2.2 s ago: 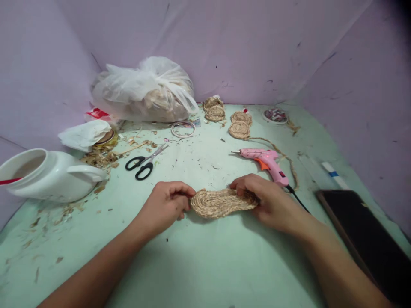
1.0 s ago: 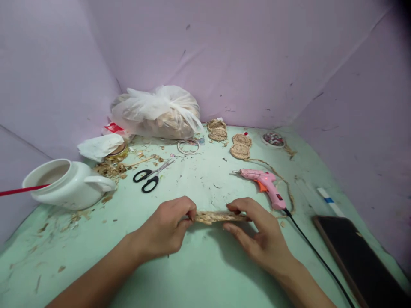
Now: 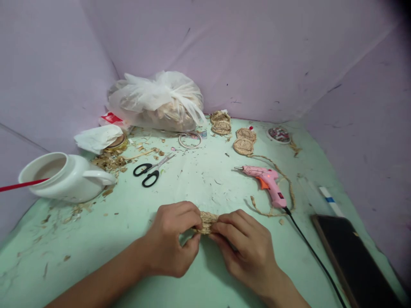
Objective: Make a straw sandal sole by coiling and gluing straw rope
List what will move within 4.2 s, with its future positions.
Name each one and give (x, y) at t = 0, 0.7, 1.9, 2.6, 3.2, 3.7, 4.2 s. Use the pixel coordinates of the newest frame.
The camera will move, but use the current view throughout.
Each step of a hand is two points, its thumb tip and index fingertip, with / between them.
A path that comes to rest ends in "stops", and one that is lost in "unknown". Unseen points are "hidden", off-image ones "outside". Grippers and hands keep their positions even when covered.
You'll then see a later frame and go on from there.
coiled straw sandal sole: (209, 223) (208, 229) (209, 230) (222, 229) (221, 227) (217, 224) (220, 234)
left hand: (195, 235)/(200, 238) (195, 250)/(199, 249) (196, 232)/(204, 236) (195, 233)/(203, 235) (192, 231)/(200, 234) (199, 222)/(201, 219) (207, 222)/(201, 231)
right hand: (218, 232)/(211, 231) (216, 242)/(206, 242) (219, 235)/(215, 236) (237, 231)/(234, 227) (232, 227)/(233, 223) (229, 222)/(226, 222) (226, 236)/(216, 234)

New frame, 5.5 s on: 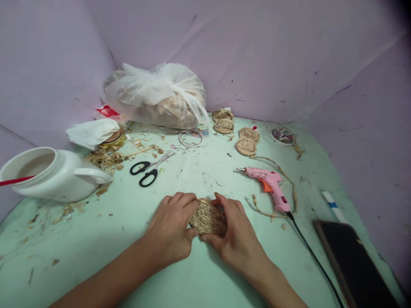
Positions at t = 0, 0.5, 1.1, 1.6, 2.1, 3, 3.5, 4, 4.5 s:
coiled straw sandal sole: (213, 219) (212, 219) (213, 228) (211, 229) (214, 228) (222, 222) (224, 247) (219, 235) (219, 236)
left hand: (194, 229)/(203, 208) (195, 228)/(202, 210) (186, 210)/(195, 204) (193, 216)/(199, 217) (193, 226)/(202, 229) (202, 214)/(195, 231) (203, 222)/(194, 238) (199, 218)/(193, 225) (194, 220)/(193, 228)
right hand: (206, 233)/(214, 196) (204, 233)/(212, 190) (216, 242)/(217, 215) (215, 240)/(212, 222) (226, 234)/(220, 228) (238, 230)/(224, 231) (223, 238)/(216, 216) (216, 231)/(217, 220) (215, 234)/(216, 225)

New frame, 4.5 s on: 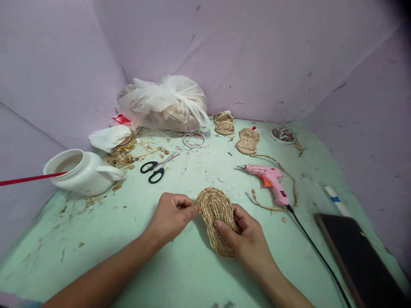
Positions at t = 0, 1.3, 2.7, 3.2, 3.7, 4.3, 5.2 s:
coiled straw sandal sole: (220, 222) (224, 223) (208, 192) stops
pink hot glue gun: (271, 175) (271, 175) (270, 176) (286, 188) (251, 226) (243, 226) hidden
left hand: (197, 208)/(196, 216) (211, 222)/(207, 219) (194, 207)/(193, 201) stops
right hand: (216, 220)/(217, 214) (223, 218)/(220, 207) (265, 195)/(273, 193) (276, 210)/(276, 204) (246, 244)/(243, 243) (244, 243)/(240, 242) unknown

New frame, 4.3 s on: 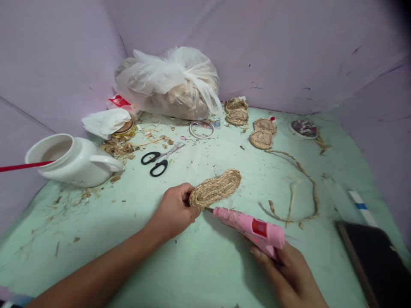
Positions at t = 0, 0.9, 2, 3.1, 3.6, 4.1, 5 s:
pink hot glue gun: (256, 231) hidden (287, 176) stops
left hand: (197, 211)/(196, 205) (199, 210)/(198, 203) (193, 195)/(190, 188) (191, 199)/(198, 199) (195, 201)/(199, 204) (195, 203)/(198, 205) (194, 205)/(197, 206)

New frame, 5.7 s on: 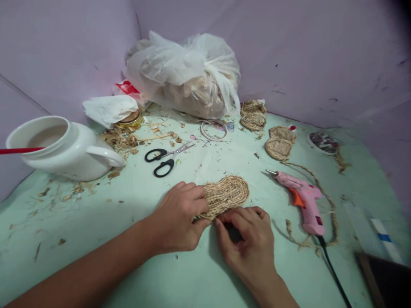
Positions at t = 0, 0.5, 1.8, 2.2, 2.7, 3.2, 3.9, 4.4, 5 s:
coiled straw sandal sole: (221, 197) (221, 196) (220, 194) (221, 194) (222, 195) (223, 195) (220, 195) (229, 214) (228, 199)
left hand: (207, 219)/(203, 220) (207, 219)/(201, 220) (206, 216)/(205, 218) (208, 215)/(206, 219) (208, 215)/(206, 219) (207, 214)/(205, 217) (202, 219)/(213, 192) (226, 216)/(219, 191) (204, 172)/(204, 171)
right hand: (221, 219)/(220, 227) (227, 228)/(232, 230) (221, 255)/(211, 218) (221, 256)/(211, 219) (231, 241)/(224, 222) (234, 242)/(221, 224) (277, 225)/(277, 213) (271, 234)/(269, 206) (267, 226)/(256, 211)

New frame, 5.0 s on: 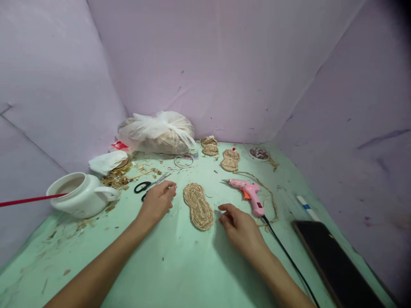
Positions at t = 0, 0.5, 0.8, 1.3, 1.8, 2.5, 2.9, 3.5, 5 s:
coiled straw sandal sole: (198, 206) (198, 206) (198, 208) (194, 213) (193, 213) (180, 196) (202, 235) (201, 232) (203, 231)
left hand: (174, 188)/(177, 189) (173, 205)/(174, 214) (176, 199)/(168, 213) (173, 208)/(171, 215) (186, 219)/(187, 212) (179, 207)/(180, 198) (197, 250)/(203, 229) (197, 245)/(203, 230) (196, 244)/(201, 238)
right hand: (225, 218)/(218, 210) (220, 223)/(215, 219) (200, 226)/(212, 202) (198, 229)/(209, 209) (202, 239)/(191, 236) (237, 205)/(231, 200) (232, 220)/(228, 214) (206, 248)/(201, 245) (203, 243)/(200, 248)

